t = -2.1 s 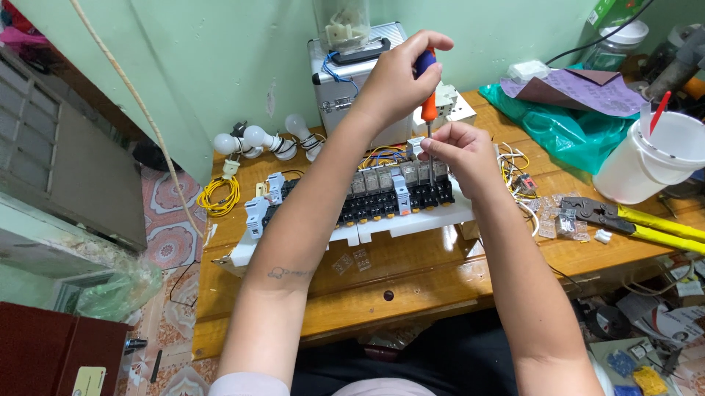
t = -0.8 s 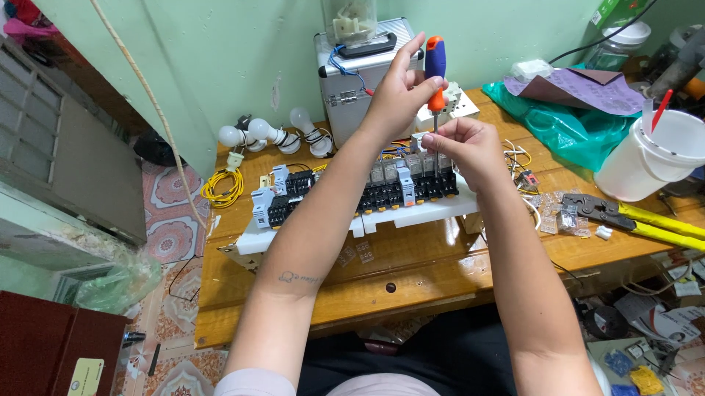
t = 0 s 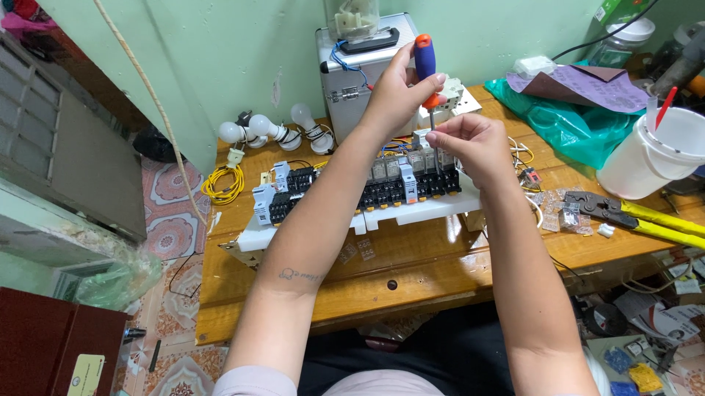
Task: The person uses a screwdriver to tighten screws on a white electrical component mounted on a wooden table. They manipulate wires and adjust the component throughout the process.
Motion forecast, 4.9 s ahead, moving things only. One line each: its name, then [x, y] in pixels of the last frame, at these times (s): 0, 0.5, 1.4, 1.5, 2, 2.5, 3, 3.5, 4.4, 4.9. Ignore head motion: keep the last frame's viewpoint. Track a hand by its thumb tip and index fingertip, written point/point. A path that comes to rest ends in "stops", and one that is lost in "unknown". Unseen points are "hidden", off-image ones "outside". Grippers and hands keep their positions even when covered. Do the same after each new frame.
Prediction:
blue and orange screwdriver: [430, 101] [430, 92] [435, 97] [436, 97] [434, 95] [436, 98] [441, 99] [444, 97] [436, 98] [436, 98]
left hand: [442, 76]/[424, 41] [436, 66]/[413, 17] [442, 70]/[421, 21] [441, 71]/[424, 23] [434, 70]/[425, 16] [436, 73]/[429, 20] [459, 67]/[447, 35] [445, 59]/[437, 19] [439, 65]/[428, 24] [438, 68]/[428, 35]
right hand: [426, 135]/[435, 134] [432, 130]/[429, 119] [433, 135]/[437, 130] [433, 136]/[438, 131] [432, 136]/[438, 129] [434, 138]/[442, 133] [434, 125]/[436, 125] [435, 128]/[440, 124] [431, 132]/[432, 134] [430, 134]/[424, 119]

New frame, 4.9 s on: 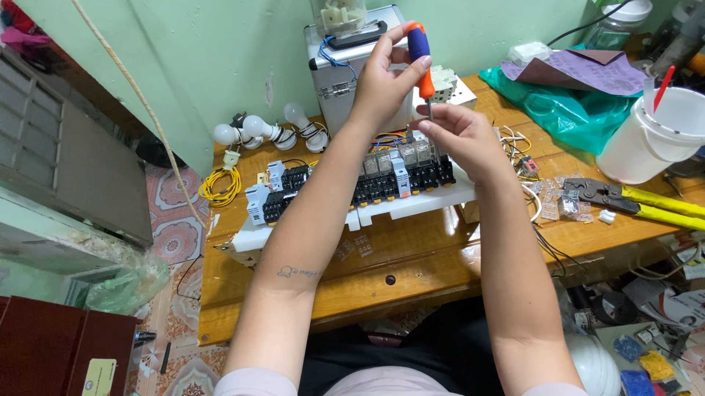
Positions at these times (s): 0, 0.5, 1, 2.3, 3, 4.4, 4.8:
blue and orange screwdriver: [426, 89] [434, 87] [425, 84] [432, 92] [435, 89] [443, 84] [443, 87]
left hand: [427, 59]/[416, 26] [431, 64]/[417, 24] [433, 56]/[405, 1] [448, 51]/[423, 31] [428, 65]/[423, 6] [441, 58]/[427, 16] [449, 67]/[422, 18]
right hand: [422, 126]/[416, 111] [433, 121]/[428, 124] [435, 127]/[428, 122] [430, 131]/[433, 127] [439, 124]/[432, 127] [444, 124]/[432, 131] [436, 127]/[443, 129]

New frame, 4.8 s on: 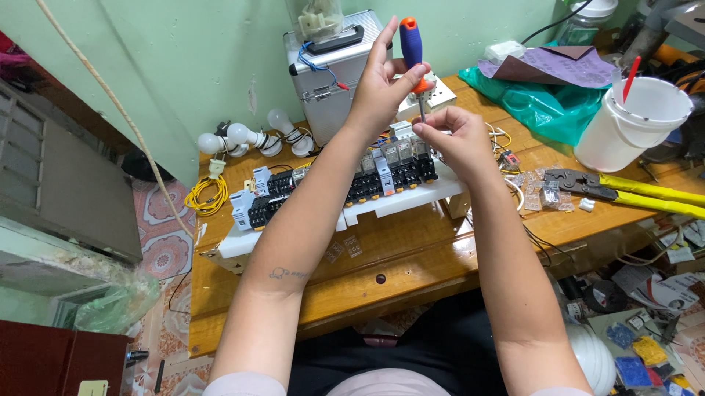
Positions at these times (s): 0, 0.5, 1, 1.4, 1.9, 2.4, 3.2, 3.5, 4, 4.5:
blue and orange screwdriver: [419, 86] [412, 77] [387, 102] [384, 104] stops
left hand: [423, 66]/[394, 21] [420, 56]/[390, 5] [394, 84]/[369, 24] [390, 87]/[363, 25] [384, 86]/[362, 27] [377, 65]/[373, 35] [405, 61]/[385, 27] [377, 59]/[374, 16] [387, 75]/[369, 20] [374, 65]/[370, 26]
right hand: [415, 126]/[422, 128] [418, 121]/[411, 119] [395, 154]/[392, 146] [393, 160]/[390, 150] [392, 161]/[392, 153] [392, 162]/[395, 157] [389, 156]/[399, 151] [377, 145]/[384, 145] [380, 141]/[382, 113] [377, 148]/[380, 112]

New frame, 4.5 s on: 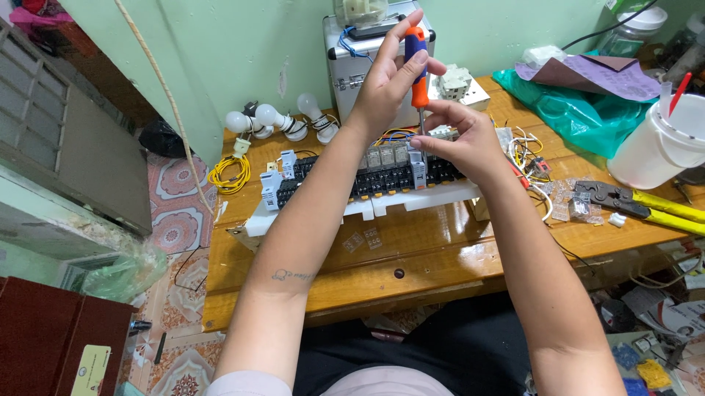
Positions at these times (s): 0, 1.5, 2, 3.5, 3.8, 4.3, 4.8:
left hand: [422, 55]/[421, 14] [434, 71]/[425, 33] [434, 74]/[426, 24] [423, 71]/[420, 32] [438, 71]/[417, 27] [424, 60]/[415, 16] [428, 62]/[415, 14]
right hand: [412, 141]/[418, 105] [425, 134]/[415, 132] [427, 133]/[421, 119] [423, 132]/[427, 134] [414, 141]/[430, 136] [430, 131]/[417, 123] [423, 137]/[430, 139]

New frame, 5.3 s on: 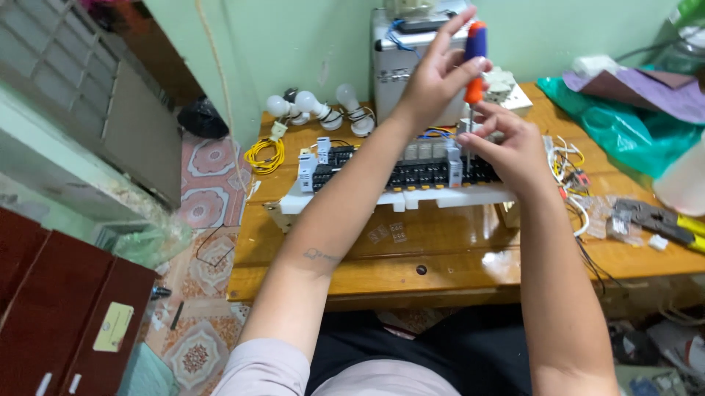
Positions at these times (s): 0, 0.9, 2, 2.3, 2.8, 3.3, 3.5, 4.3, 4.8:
left hand: [482, 64]/[472, 11] [487, 73]/[480, 18] [486, 72]/[474, 12] [483, 69]/[474, 11] [485, 75]/[481, 17] [503, 78]/[478, 29] [485, 64]/[470, 13] [476, 58]/[471, 10] [478, 62]/[470, 11]
right hand: [460, 139]/[474, 144] [470, 133]/[458, 136] [469, 136]/[477, 142] [471, 133]/[481, 139] [470, 138]/[481, 144] [466, 131]/[478, 137] [467, 129]/[460, 138] [468, 129]/[463, 117] [474, 129]/[480, 96]

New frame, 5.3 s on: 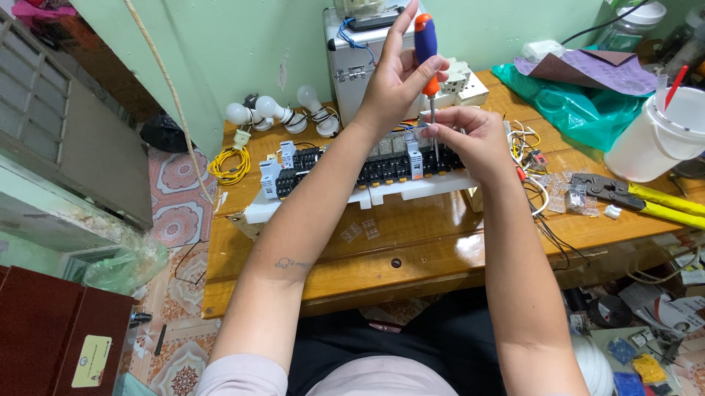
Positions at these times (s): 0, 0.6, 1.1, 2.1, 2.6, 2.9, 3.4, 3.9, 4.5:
left hand: [438, 60]/[413, 5] [436, 61]/[412, 7] [434, 62]/[411, 9] [436, 62]/[417, 8] [439, 59]/[424, 15] [439, 58]/[430, 14] [450, 59]/[427, 19] [433, 57]/[416, 6] [440, 66]/[424, 10]
right hand: [427, 128]/[426, 116] [425, 131]/[426, 110] [434, 126]/[419, 110] [431, 123]/[432, 117] [428, 124]/[433, 116] [429, 123]/[441, 125] [426, 124]/[441, 126] [432, 121]/[423, 116] [436, 120]/[430, 107]

